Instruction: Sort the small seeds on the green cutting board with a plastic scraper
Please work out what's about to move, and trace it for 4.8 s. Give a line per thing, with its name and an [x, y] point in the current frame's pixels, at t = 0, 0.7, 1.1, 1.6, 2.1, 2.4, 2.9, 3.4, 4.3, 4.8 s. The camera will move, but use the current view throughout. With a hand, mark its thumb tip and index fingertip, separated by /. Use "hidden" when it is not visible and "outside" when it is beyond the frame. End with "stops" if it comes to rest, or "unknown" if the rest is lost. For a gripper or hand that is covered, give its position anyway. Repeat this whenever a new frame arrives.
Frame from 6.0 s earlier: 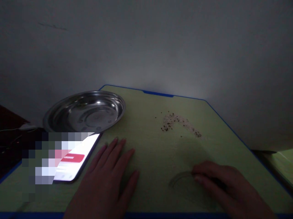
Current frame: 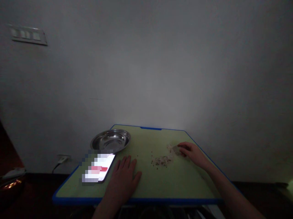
clear plastic protractor scraper: [178, 151] [136, 147] [140, 158] [151, 141] [148, 149] [152, 153] [184, 144] [189, 146] [183, 149] [186, 148]
left hand: [138, 172]/[135, 161] [130, 165]/[129, 153] [132, 166]/[131, 156] [133, 168]/[133, 158] [129, 173]/[136, 165] [130, 171]/[136, 160] [133, 171]/[135, 162] stops
right hand: [180, 149]/[177, 148] [141, 146]/[136, 145] [145, 155]/[140, 156] [154, 140]/[149, 140] [151, 148]/[146, 147] [156, 152]/[150, 153] [185, 138]/[182, 138] [193, 142]/[190, 142] [186, 146]/[184, 147] [189, 145]/[186, 147]

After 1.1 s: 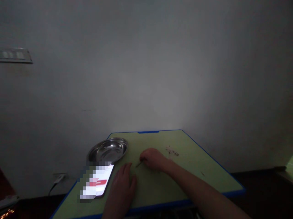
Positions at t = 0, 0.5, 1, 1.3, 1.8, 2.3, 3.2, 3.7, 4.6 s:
clear plastic protractor scraper: [140, 164] [149, 145] [148, 154] [151, 158] [181, 144] [187, 144] [182, 149] stops
pile of small mixed seeds: [172, 152] [172, 152] [159, 166] [159, 166] [163, 162] stops
left hand: [132, 174]/[130, 164] [133, 176]/[133, 166] [130, 182]/[136, 173] [130, 180]/[136, 167] [134, 179]/[135, 170] [135, 179]/[134, 170] [135, 179]/[134, 170] [135, 179]/[135, 171] [134, 181]/[134, 182]
right hand: [145, 161]/[140, 162] [151, 144]/[147, 144] [150, 153]/[145, 153] [154, 156]/[149, 158] [181, 138]/[179, 138] [190, 140]/[187, 141] [184, 145]/[182, 147] [187, 144]/[184, 146] [186, 144]/[184, 145]

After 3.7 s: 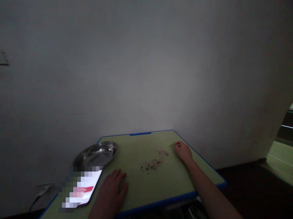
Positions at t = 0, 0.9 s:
left hand: [124, 184]/[125, 175] [122, 186]/[123, 187]

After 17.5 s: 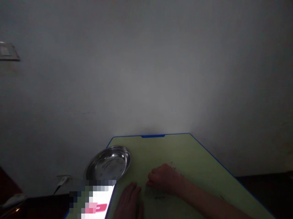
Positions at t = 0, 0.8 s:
clear plastic protractor scraper: [150, 190] outside
right hand: [148, 185]/[153, 181] [155, 215]/[162, 211]

